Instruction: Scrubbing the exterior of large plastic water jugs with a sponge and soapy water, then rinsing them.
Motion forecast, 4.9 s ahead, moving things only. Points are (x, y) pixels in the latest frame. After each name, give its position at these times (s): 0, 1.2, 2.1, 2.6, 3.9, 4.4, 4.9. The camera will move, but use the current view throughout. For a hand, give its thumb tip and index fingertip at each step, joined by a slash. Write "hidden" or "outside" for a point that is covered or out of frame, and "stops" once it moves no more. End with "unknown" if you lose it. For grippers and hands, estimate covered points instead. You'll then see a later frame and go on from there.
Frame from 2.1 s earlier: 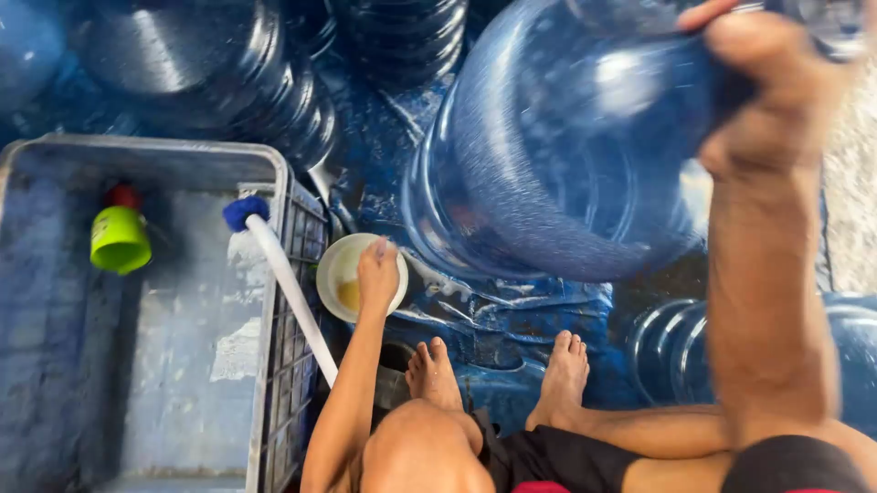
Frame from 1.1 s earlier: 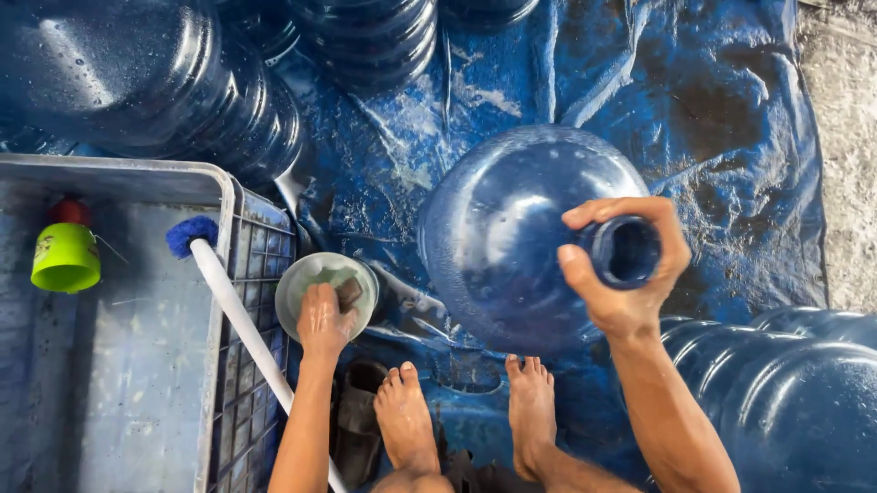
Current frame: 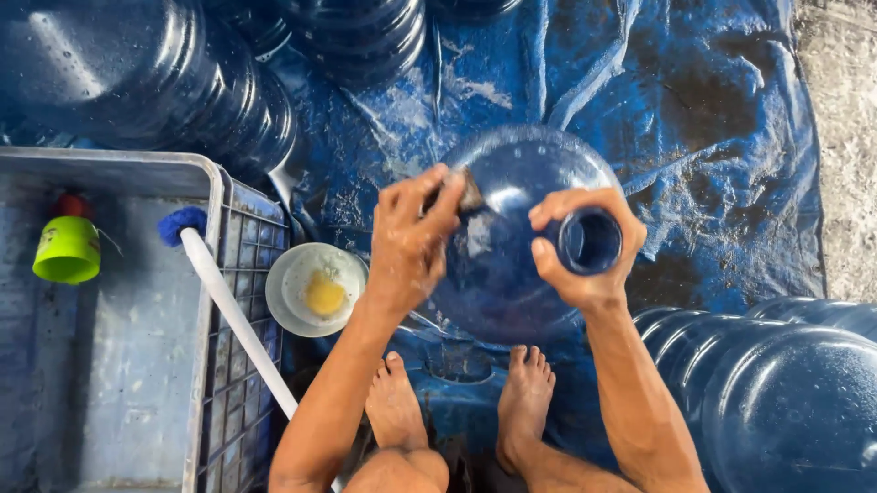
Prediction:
large blue plastic water jug: (518, 236) (519, 264) (504, 247) (509, 254) (558, 217) (544, 235) (525, 247)
small brown scrubbing sponge: (463, 193) (487, 176) (433, 207) hidden (504, 288) (483, 239) (457, 215)
left hand: (453, 217)/(462, 178) (481, 198)/(496, 159) (469, 230)/(466, 181) (511, 273)/(516, 218) (542, 300)/(488, 240) (517, 248)/(471, 182) (461, 237)/(460, 206)
right hand: (526, 237)/(558, 219) (510, 304)/(544, 293) (485, 261)/(508, 228) (539, 267)/(561, 241) (679, 224)/(702, 201) (625, 248)/(649, 230) (501, 254)/(519, 231)

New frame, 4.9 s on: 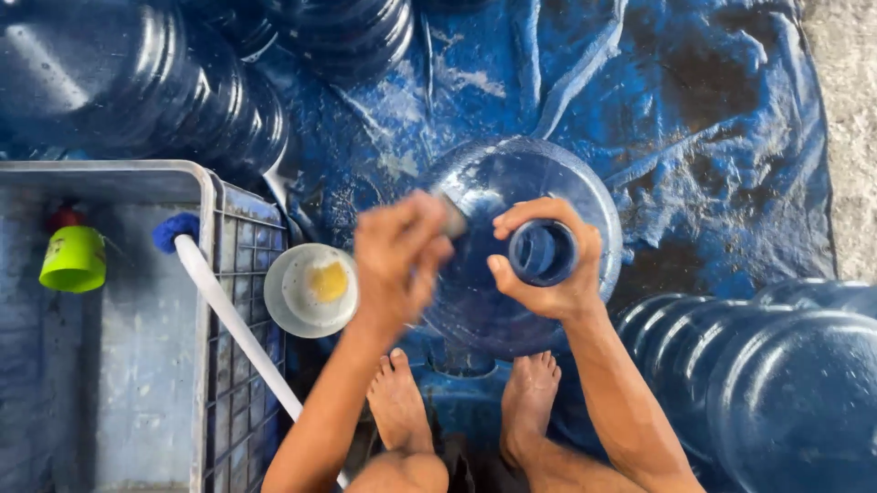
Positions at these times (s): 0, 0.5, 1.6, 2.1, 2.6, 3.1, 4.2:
large blue plastic water jug: (515, 246) (516, 237) (542, 236) (538, 236) (538, 230) (538, 246) (512, 269)
small brown scrubbing sponge: (447, 216) (504, 333) (454, 270) (498, 290) (519, 326) (439, 229) (472, 182)
left hand: (452, 238)/(448, 207) (491, 345)/(504, 327) (445, 298)/(455, 259) (476, 291)/(501, 267) (498, 347)/(517, 330) (435, 252)/(443, 221) (462, 203)/(476, 171)
right hand: (491, 255)/(509, 231) (508, 256)/(530, 213) (561, 224)/(596, 211) (513, 225)/(540, 207) (518, 240)/(544, 202) (508, 268)/(522, 238) (494, 287)/(517, 266)

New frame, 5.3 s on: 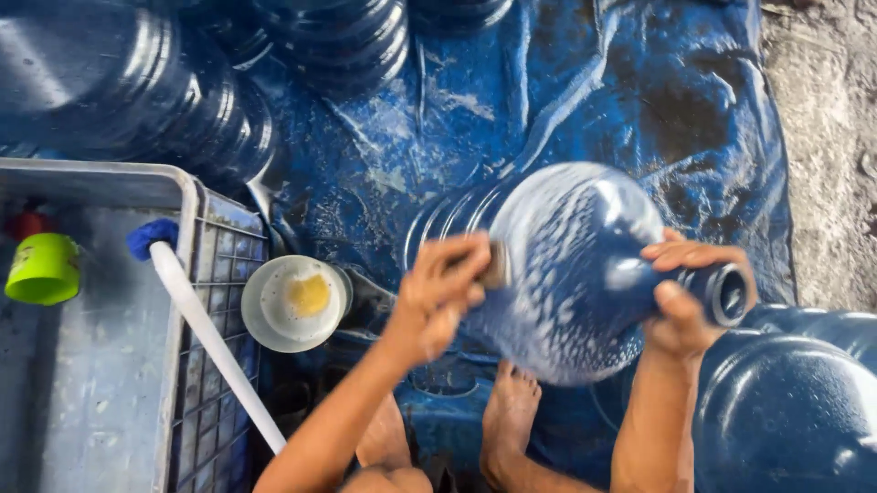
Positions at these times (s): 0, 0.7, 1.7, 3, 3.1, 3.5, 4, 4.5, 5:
large blue plastic water jug: (551, 270) (562, 263) (541, 250) (527, 280) (519, 288) (531, 290) (532, 260) (539, 265) (547, 269)
small brown scrubbing sponge: (491, 264) (494, 207) (528, 338) (504, 298) (502, 315) (519, 306) (498, 315) (505, 307) (508, 314)
left hand: (472, 289)/(490, 261) (490, 237)/(489, 197) (508, 347)/(540, 335) (487, 312)/(522, 289) (488, 334)/(510, 305) (500, 326)/(532, 305) (475, 333)/(513, 308) (481, 314)/(523, 294) (481, 334)/(513, 305)
right hand: (669, 289)/(696, 259) (666, 274)/(694, 250) (526, 249)/(548, 229) (581, 306)/(600, 279) (581, 332)/(593, 301) (660, 287)/(698, 249) (581, 264)/(617, 248) (599, 296)/(623, 270) (630, 266)/(675, 249)

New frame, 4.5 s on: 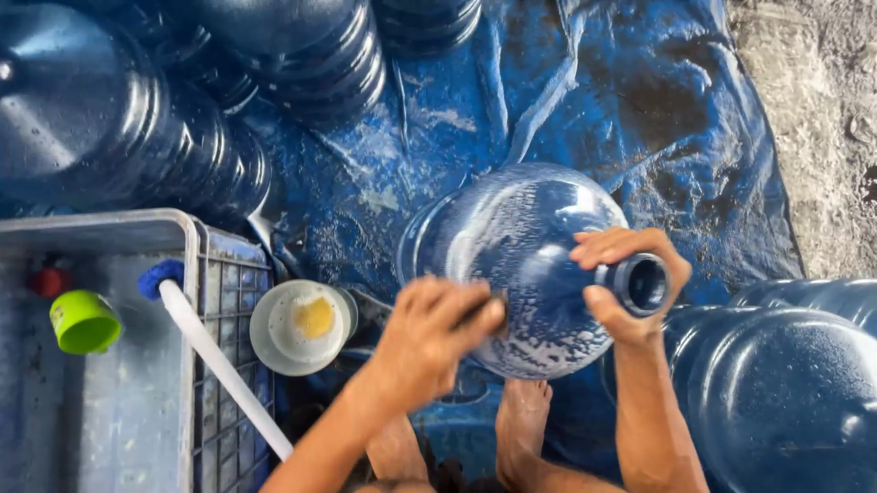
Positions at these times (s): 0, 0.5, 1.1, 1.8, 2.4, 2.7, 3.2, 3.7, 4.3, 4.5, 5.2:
large blue plastic water jug: (521, 268) (529, 271) (511, 289) (521, 254) (526, 266) (527, 274) (490, 271) (518, 245) (515, 237) (512, 229) (535, 229)
small brown scrubbing sponge: (492, 312) (494, 319) (506, 215) (512, 284) (498, 292) (468, 268) (475, 289) (505, 312) (458, 220) (460, 287) (501, 264)
left hand: (470, 321)/(508, 297) (471, 341)/(497, 309) (497, 226)/(524, 202) (488, 301)/(530, 276) (492, 318)/(494, 288) (477, 294)/(468, 257) (459, 301)/(484, 278) (498, 328)/(501, 305) (463, 241)/(448, 202) (467, 310)/(451, 274) (501, 287)/(500, 266)
right hand: (580, 292)/(602, 265) (609, 260)/(650, 240) (489, 354)/(506, 341) (626, 273)/(652, 259) (660, 293)/(683, 267) (656, 297)/(672, 268) (603, 277)/(617, 245) (654, 241)/(667, 217) (635, 212)/(659, 202) (617, 214)/(643, 199) (678, 165)/(699, 153)

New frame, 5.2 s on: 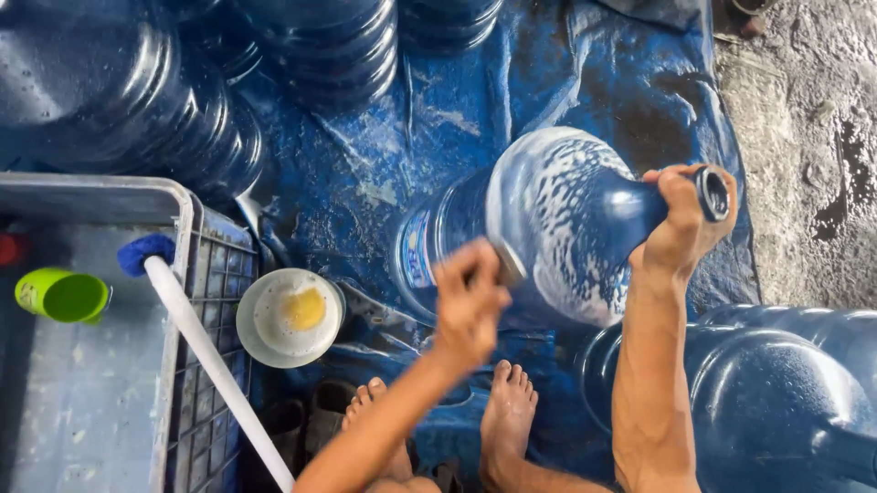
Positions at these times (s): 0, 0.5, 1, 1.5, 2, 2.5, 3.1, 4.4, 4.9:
large blue plastic water jug: (534, 233) (528, 254) (529, 263) (494, 245) (509, 242) (530, 240) (528, 256) (534, 258) (509, 246)
small brown scrubbing sponge: (503, 264) (512, 309) (499, 247) (444, 225) (468, 306) (494, 295) (448, 206) (498, 257) (535, 319)
left hand: (500, 287)/(502, 266) (509, 328)/(521, 303) (490, 259)/(515, 233) (429, 246)/(451, 205) (467, 326)/(476, 301) (496, 317)/(496, 286) (449, 227)/(440, 188) (488, 269)/(510, 242) (522, 343)/(557, 313)
right hand: (675, 181)/(695, 171) (647, 209)/(657, 202) (593, 230)/(615, 220) (484, 234)/(521, 211) (595, 232)/(617, 207) (652, 225)/(664, 216) (597, 273)/(620, 245) (633, 199)/(648, 196) (581, 179)/(600, 183)

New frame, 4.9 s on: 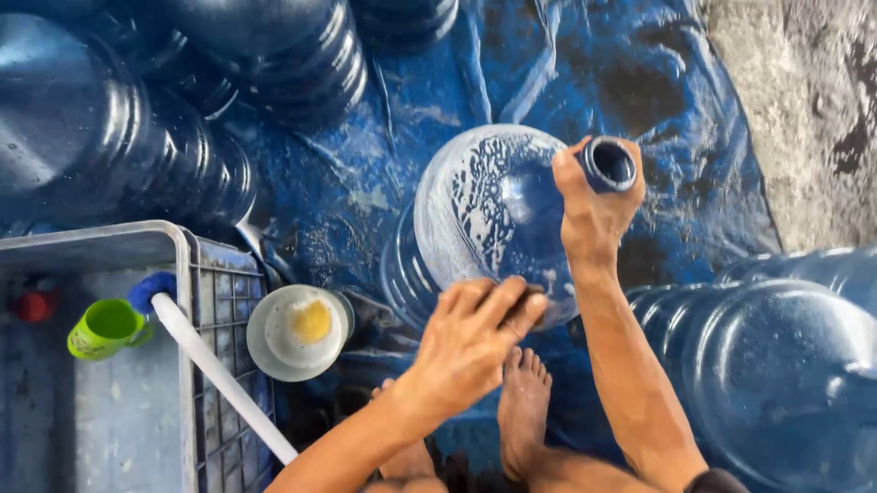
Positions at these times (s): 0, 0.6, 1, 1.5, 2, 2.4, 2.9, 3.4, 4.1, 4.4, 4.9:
large blue plastic water jug: (493, 233) (505, 234) (507, 231) (501, 230) (493, 233) (459, 300) (467, 292) (505, 233) (487, 243) (484, 230) (500, 248)
small brown scrubbing sponge: (528, 304) (443, 205) (443, 208) (449, 258) (480, 301) (463, 213) (464, 221) (450, 228) (405, 231) (431, 250) (456, 284)
left hand: (518, 329)/(547, 295) (453, 229)/(439, 193) (453, 231)/(432, 195) (441, 277)/(457, 243) (467, 321)/(496, 298) (462, 233)/(479, 208) (461, 241)/(480, 214) (442, 253)/(459, 214) (406, 246)/(407, 216) (425, 265)/(441, 254) (450, 302)/(468, 274)
right hand: (556, 154)/(577, 155) (597, 187)/(613, 167) (616, 175)/(624, 165) (479, 222)/(500, 200) (483, 231)/(501, 208) (445, 396)/(442, 358) (467, 368)/(462, 337) (491, 240)/(516, 227) (476, 242)/(499, 226) (492, 220)/(520, 211) (473, 278)/(486, 249)

